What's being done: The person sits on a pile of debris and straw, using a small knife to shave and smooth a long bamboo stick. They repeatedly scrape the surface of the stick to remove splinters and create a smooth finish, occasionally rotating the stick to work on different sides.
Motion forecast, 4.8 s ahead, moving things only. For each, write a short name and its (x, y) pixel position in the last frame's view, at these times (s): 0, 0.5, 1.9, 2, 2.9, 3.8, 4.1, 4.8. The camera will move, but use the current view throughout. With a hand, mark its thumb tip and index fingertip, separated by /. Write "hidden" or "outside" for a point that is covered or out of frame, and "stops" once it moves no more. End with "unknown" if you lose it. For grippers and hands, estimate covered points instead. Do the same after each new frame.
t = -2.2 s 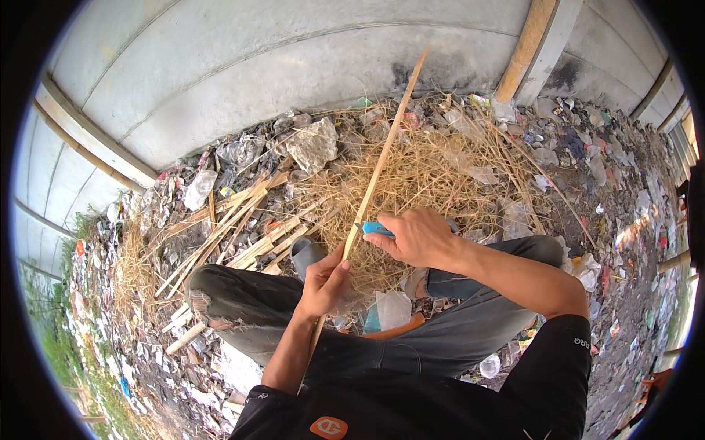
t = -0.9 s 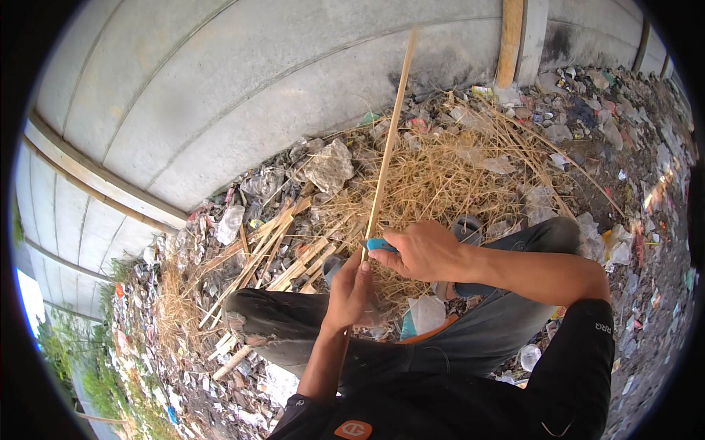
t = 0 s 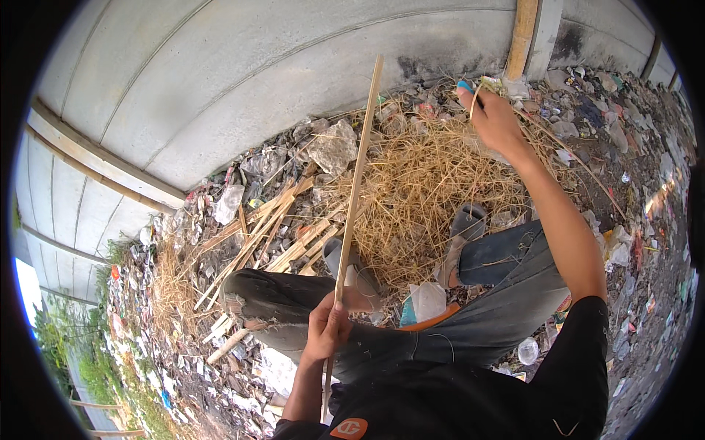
long bamboo stick: (351, 214) (366, 211) (379, 207) (383, 203) (372, 209) (371, 214) (401, 241) (381, 202)
small blue utility knife: (468, 90) (384, 205) (423, 132) (404, 160) (403, 150) (397, 174) (509, 79) (384, 223)
left hand: (338, 303)/(350, 290) (355, 272)/(366, 257) (353, 307)/(365, 286) (357, 297)/(368, 276) (363, 287)/(366, 276) (360, 287)/(359, 271) (354, 330)/(360, 315) (366, 286)/(376, 273)
right hand: (462, 92)/(474, 115) (379, 212)/(405, 204) (403, 135)/(414, 149) (377, 176)/(389, 181) (394, 165)/(419, 180) (382, 192)/(413, 199) (490, 68)/(498, 100) (362, 236)/(382, 242)

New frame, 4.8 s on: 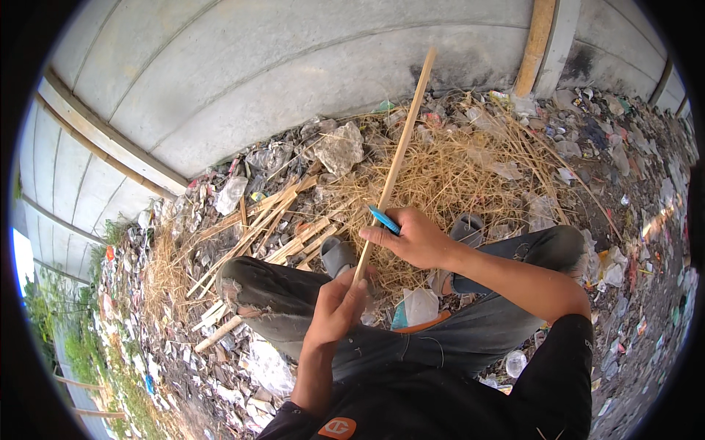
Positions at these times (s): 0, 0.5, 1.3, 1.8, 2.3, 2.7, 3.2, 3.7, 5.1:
long bamboo stick: (384, 201) (365, 202) (379, 212) (384, 201) (367, 202) (369, 209) (380, 209) (371, 196) (373, 214)
small blue utility knife: (386, 221) (368, 250) (394, 190) (387, 213) (367, 251) (395, 176) (412, 159) (392, 200) (423, 144)
left hand: (363, 281)/(373, 271) (352, 266)/(362, 272) (356, 285)/(370, 288) (366, 277)/(365, 268) (353, 274)/(345, 257) (353, 282)/(349, 265) (353, 301)/(352, 283) (359, 257)/(365, 247) (347, 281)/(352, 275)
right hand: (364, 232)/(382, 240) (361, 261)/(388, 246) (371, 200)/(390, 209) (369, 224)/(388, 230) (362, 261)/(390, 253) (392, 174)/(422, 178) (392, 160)/(404, 177) (386, 196)/(394, 222) (401, 162)/(424, 170)

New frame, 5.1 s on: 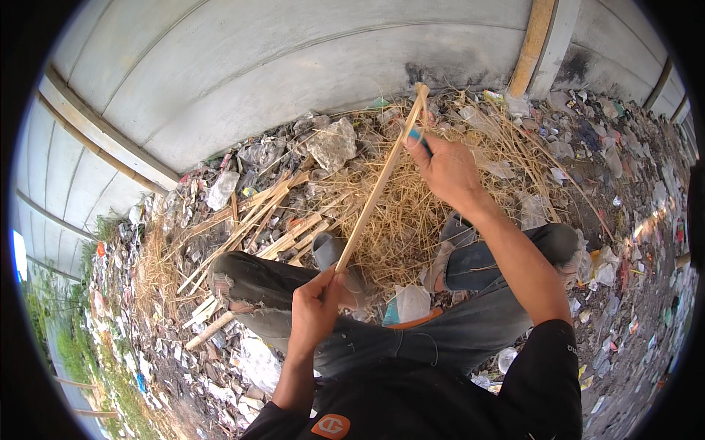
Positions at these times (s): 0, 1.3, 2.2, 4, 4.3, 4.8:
long bamboo stick: (368, 209) (355, 238) (351, 257) (359, 273) stops
small blue utility knife: (420, 140) (393, 165) (403, 139) (411, 206) (379, 248) (392, 235)
left hand: (342, 276)/(346, 270) (336, 311)/(342, 291) (336, 320)/(340, 294) (330, 310)/(324, 312) (332, 307)/(327, 308) (337, 301)/(330, 302)
right hand: (398, 157)/(420, 165) (361, 168)/(356, 172) (380, 122)/(376, 111) (409, 203)/(417, 214) (385, 233)/(399, 245) (385, 234)/(392, 245)

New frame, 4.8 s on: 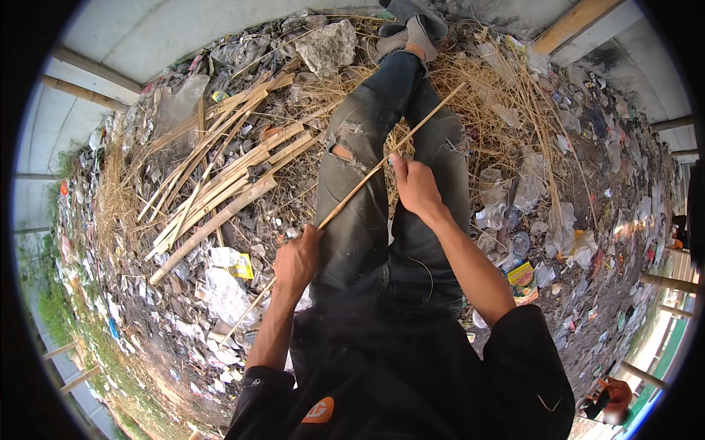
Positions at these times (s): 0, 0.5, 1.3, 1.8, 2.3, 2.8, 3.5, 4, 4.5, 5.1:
long bamboo stick: (343, 205) (346, 194) (345, 196) (344, 189) (340, 195) (339, 197) (341, 200) (344, 193) (348, 195) (324, 206)
small blue utility knife: (394, 162) (360, 189) (360, 184) (422, 159) (424, 113) (417, 118) (384, 164) (371, 203) (362, 192) (454, 123)
left hand: (319, 233)/(311, 233) (328, 220)/(319, 222) (331, 218)/(324, 219) (321, 221)/(313, 225) (310, 238)/(308, 219) (314, 235)/(310, 221) (334, 216)/(327, 209) (333, 215)/(327, 208) (337, 216)/(329, 206) (296, 243)/(287, 252)
right hand: (389, 160)/(391, 173) (360, 185)/(366, 203) (353, 188)/(367, 192) (397, 167)/(412, 171) (426, 113)/(431, 130) (410, 121)/(414, 142) (376, 162)/(381, 184) (360, 185)/(367, 215) (353, 194)/(357, 190) (449, 119)/(455, 137)

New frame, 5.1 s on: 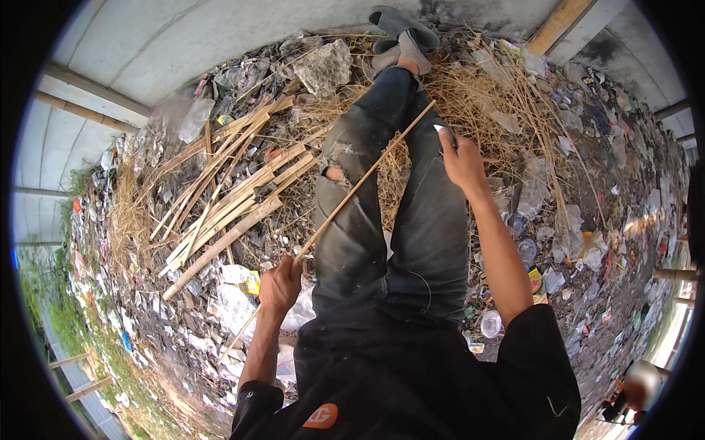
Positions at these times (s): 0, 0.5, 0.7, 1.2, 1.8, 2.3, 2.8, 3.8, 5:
long bamboo stick: (325, 224) (329, 219) (327, 220) (332, 218) (340, 209) (346, 197) (335, 214) stops
small blue utility knife: (446, 135) (360, 193) (409, 138) (363, 187) (368, 219) (349, 196) (458, 147) (362, 190) (402, 137)
left hand: (299, 260)/(291, 269) (299, 260)/(293, 251) (300, 257)/(294, 255) (320, 238)/(311, 244) (332, 224)/(322, 232) (328, 227)/(316, 235) (293, 262)/(288, 273) (288, 271)/(282, 288) (305, 248)/(299, 262)
right hand: (440, 131)/(449, 148) (363, 185)/(379, 199) (401, 142)/(407, 164) (369, 177)/(381, 195) (358, 194)/(375, 224) (340, 206)/(353, 212) (440, 144)/(444, 150) (369, 175)/(380, 194) (398, 136)/(400, 157)

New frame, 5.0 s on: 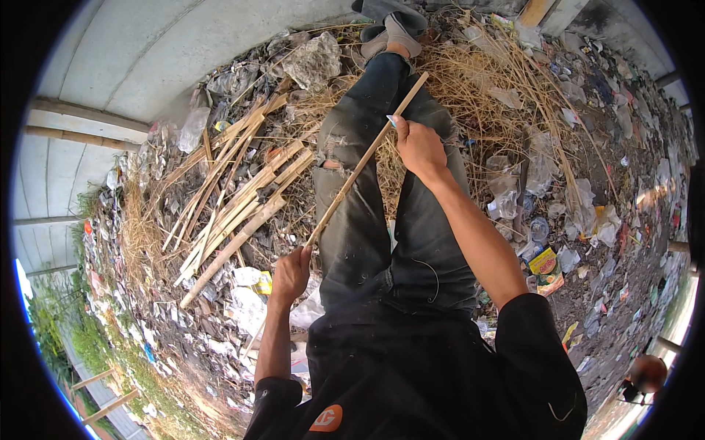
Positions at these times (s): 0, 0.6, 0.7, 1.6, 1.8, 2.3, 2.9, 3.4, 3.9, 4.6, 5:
long bamboo stick: (334, 206) (340, 204) (341, 204) (344, 196) (341, 202) (344, 200) (345, 203) (343, 206) (344, 206) (347, 204) (353, 203)
small blue utility knife: (395, 123) (373, 170) (376, 172) (399, 151) (375, 162) (367, 191) (368, 178) (458, 152) (415, 145) (391, 158) (391, 165)
left hand: (308, 245)/(305, 260) (324, 225)/(318, 238) (324, 227)/(319, 240) (330, 219)/(324, 232) (330, 220)/(325, 232) (334, 219)/(328, 232) (339, 221)/(329, 233) (332, 224)/(325, 236) (304, 257)/(301, 253) (308, 257)/(306, 253) (312, 255)/(309, 250)
right hand: (390, 123)/(396, 143) (371, 162)/(380, 178) (376, 164)/(389, 184) (400, 146)/(398, 158) (378, 155)/(380, 170) (361, 181)/(375, 208) (354, 187)/(374, 193) (432, 135)/(437, 129) (401, 136)/(405, 149) (391, 151)/(400, 168) (392, 145)/(401, 166)

